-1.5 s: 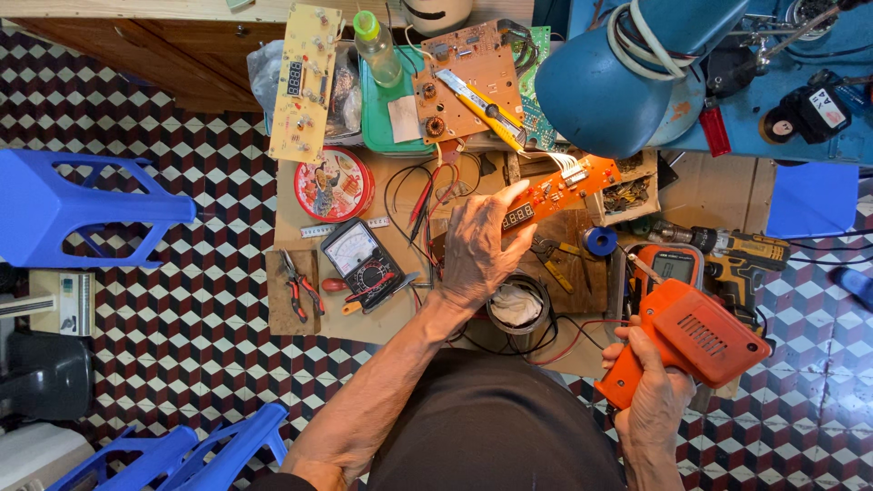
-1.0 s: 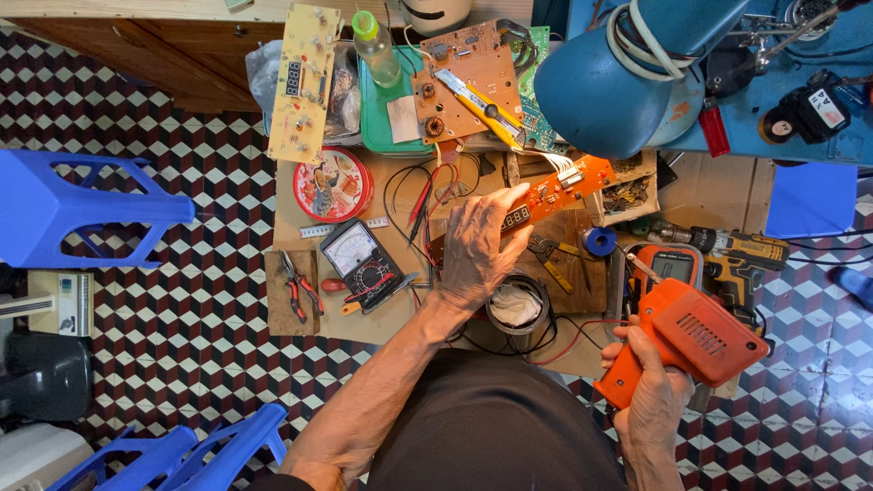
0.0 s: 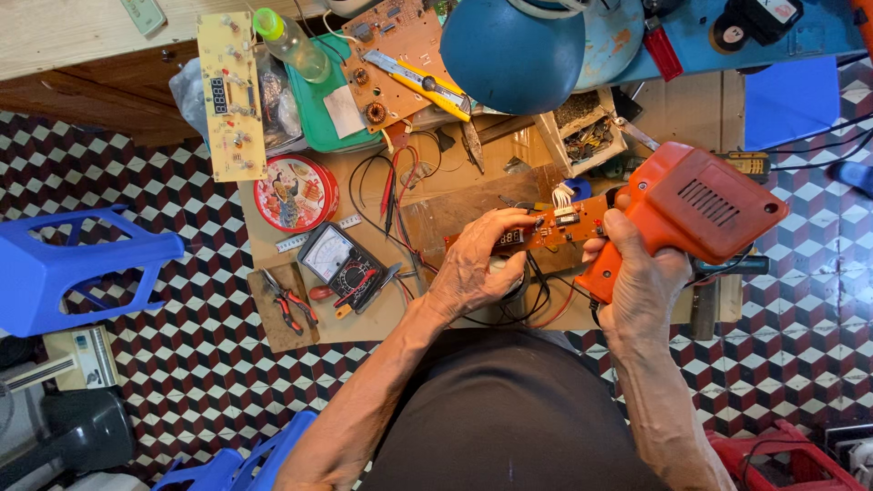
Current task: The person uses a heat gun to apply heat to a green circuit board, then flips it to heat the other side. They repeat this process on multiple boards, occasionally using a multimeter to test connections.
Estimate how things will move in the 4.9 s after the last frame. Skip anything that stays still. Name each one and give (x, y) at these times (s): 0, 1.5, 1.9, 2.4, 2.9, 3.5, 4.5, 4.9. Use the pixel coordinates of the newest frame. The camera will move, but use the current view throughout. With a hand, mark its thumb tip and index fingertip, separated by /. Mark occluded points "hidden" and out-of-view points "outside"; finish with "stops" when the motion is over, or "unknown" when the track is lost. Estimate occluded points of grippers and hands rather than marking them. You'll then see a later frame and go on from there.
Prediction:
left hand: (519, 258)/(531, 220) (532, 237)/(530, 219) (536, 229)/(531, 206) (534, 233)/(532, 214) stops

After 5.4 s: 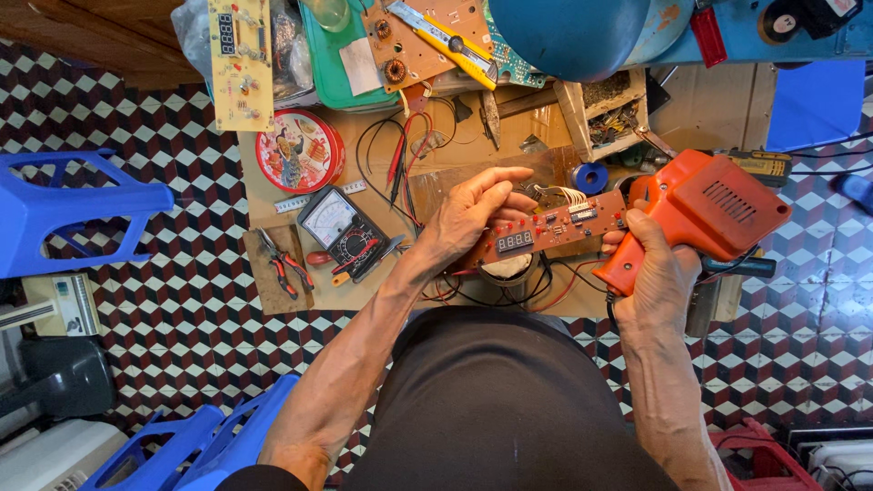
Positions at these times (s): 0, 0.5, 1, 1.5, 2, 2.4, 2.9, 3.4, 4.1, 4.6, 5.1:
long orange and green circuit board: (532, 236) (536, 235) (518, 235) (442, 243) (470, 237) (479, 250) (505, 226) (501, 222) stops
orange soldering gun: (700, 214) (698, 210) (736, 230) (674, 164) (651, 131) (658, 142) (720, 215) (658, 242) (610, 240) (607, 241) (594, 253)
left hand: (505, 185)/(527, 174) (567, 244)/(579, 203) (531, 195)/(539, 167) (426, 185)/(435, 174) (458, 178)/(475, 166) (471, 187)/(492, 179) (502, 175)/(527, 172) (484, 159)/(503, 159) (472, 171)/(489, 170) (473, 172)/(487, 172) (476, 175)/(495, 171)
right hand: (634, 216)/(644, 201) (632, 211)/(648, 197) (649, 229)/(664, 210) (628, 170)/(627, 171) (606, 136)/(601, 151) (617, 148)/(608, 159) (686, 223)/(678, 214) (589, 260)/(600, 244) (552, 267)/(573, 230) (551, 266)/(595, 215) (551, 268)/(572, 243)

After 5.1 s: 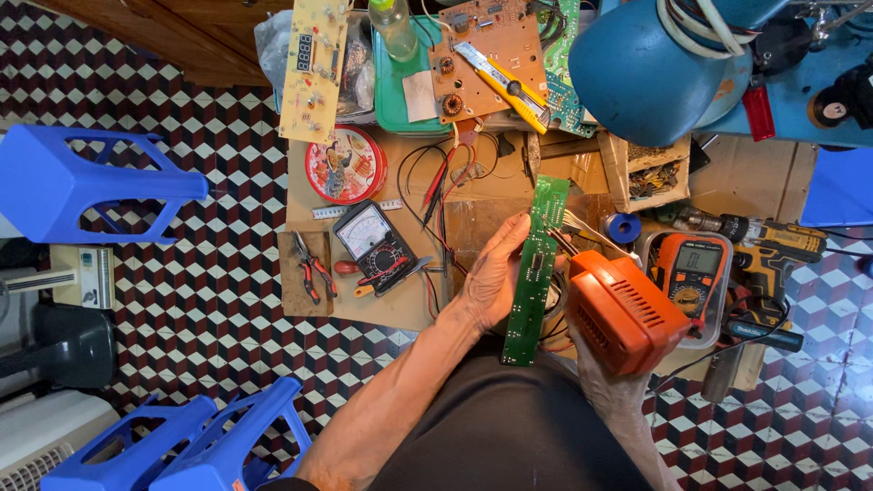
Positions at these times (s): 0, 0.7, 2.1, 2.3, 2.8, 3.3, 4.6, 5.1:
orange soldering gun: (622, 310) (625, 301) (636, 307) stops
right hand: (576, 318)/(602, 297) (566, 320)/(621, 290) (575, 326)/(637, 288) (574, 327)/(639, 292) (579, 327)/(644, 297) (579, 324)/(647, 284) (581, 322)/(640, 283) (576, 322)/(625, 282)

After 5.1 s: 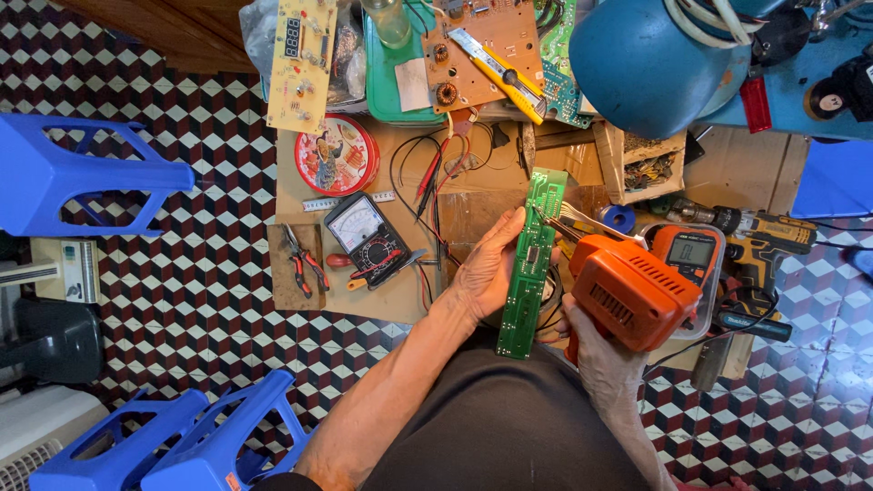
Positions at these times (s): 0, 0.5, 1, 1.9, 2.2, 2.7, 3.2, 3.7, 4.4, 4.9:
long orange and green circuit board: (531, 263) (533, 264) (537, 263) (534, 263) (536, 265) (539, 266) (533, 266) (475, 241) (737, 158) (752, 139)
orange soldering gun: (632, 292) (636, 291) (636, 285) (632, 285) (633, 286) (637, 292) (646, 300) (682, 333) (762, 396) (760, 390)
left hand: (516, 215)/(529, 216) (523, 214)/(532, 205) (548, 233)/(542, 205) (546, 233)/(539, 206) (547, 235)/(541, 208) (550, 238)/(544, 210) (544, 237)/(540, 213) (497, 218)/(495, 196) (786, 113)/(785, 86) (806, 89)/(817, 78)
right hand: (570, 310)/(618, 270) (571, 309)/(628, 267) (576, 305)/(639, 267) (575, 305)/(613, 270) (575, 308)/(617, 271) (579, 311)/(628, 277) (589, 314)/(653, 279) (609, 338)/(610, 320) (709, 367)/(724, 364) (711, 366)/(722, 360)

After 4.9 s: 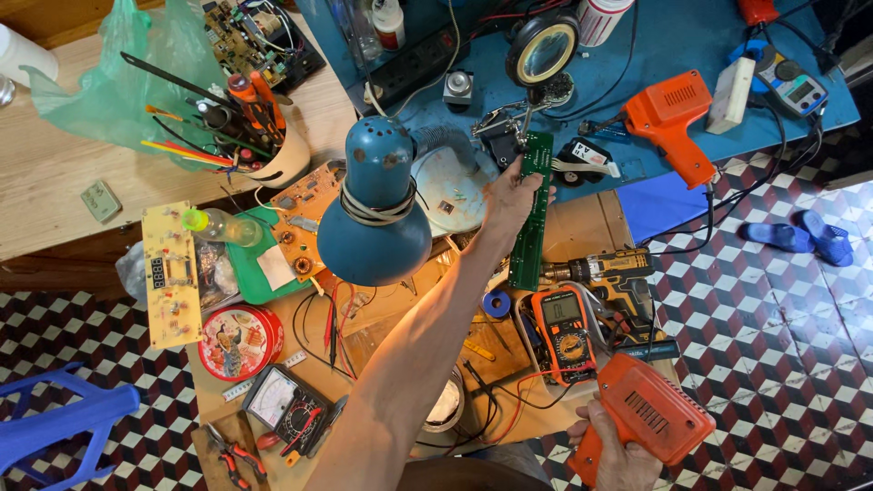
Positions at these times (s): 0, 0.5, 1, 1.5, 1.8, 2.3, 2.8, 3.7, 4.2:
long orange and green circuit board: (531, 213) (438, 346) (377, 375) (376, 346) (384, 340) (389, 332) (376, 339) (381, 337) (391, 343)
orange soldering gun: (644, 412) (598, 350) (522, 259) (524, 263) (543, 294) (551, 348) (528, 363) (538, 366) (538, 373)
left hand: (540, 171)/(546, 161) (435, 311)/(447, 305) (360, 349)/(379, 340) (354, 327)/(385, 314) (362, 328)/(386, 301) (401, 349)/(370, 308) (395, 351)/(363, 310) (398, 350)/(359, 308) (367, 332)/(384, 314)
right hand: (597, 406)/(607, 394) (561, 352)/(562, 345) (494, 269)/(497, 275) (493, 273)/(496, 271) (504, 301)/(512, 290) (508, 360)/(513, 344) (487, 382)/(491, 363) (498, 383)/(503, 367) (497, 386)/(501, 368)

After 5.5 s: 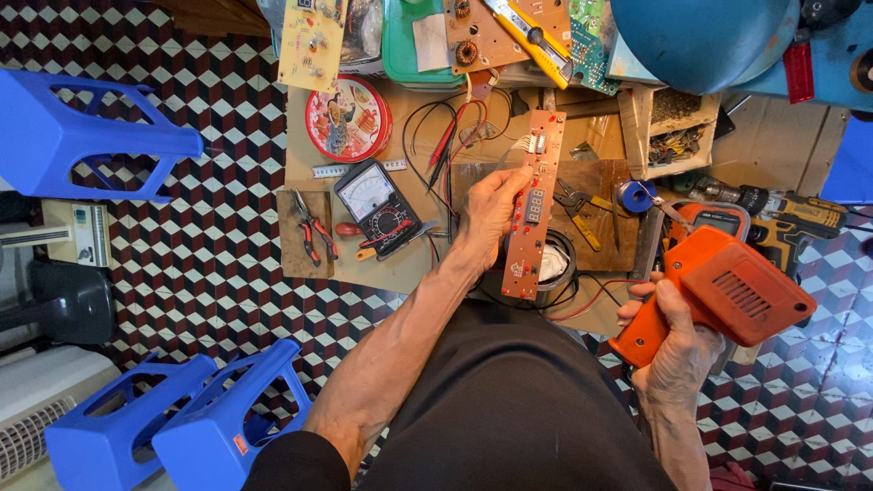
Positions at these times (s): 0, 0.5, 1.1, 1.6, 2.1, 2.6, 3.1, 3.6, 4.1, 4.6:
orange soldering gun: (720, 291) (716, 292) (715, 293) (713, 298) (709, 295) (709, 294) (708, 294) stops
left hand: (526, 171)/(531, 177) (524, 170)/(528, 175) (531, 174)/(533, 171) (537, 182)/(538, 177) (532, 183)/(535, 184) (536, 184)/(533, 175) (531, 177)/(533, 163) (529, 174)/(532, 162) (532, 181)/(530, 168) (542, 184)/(537, 165)

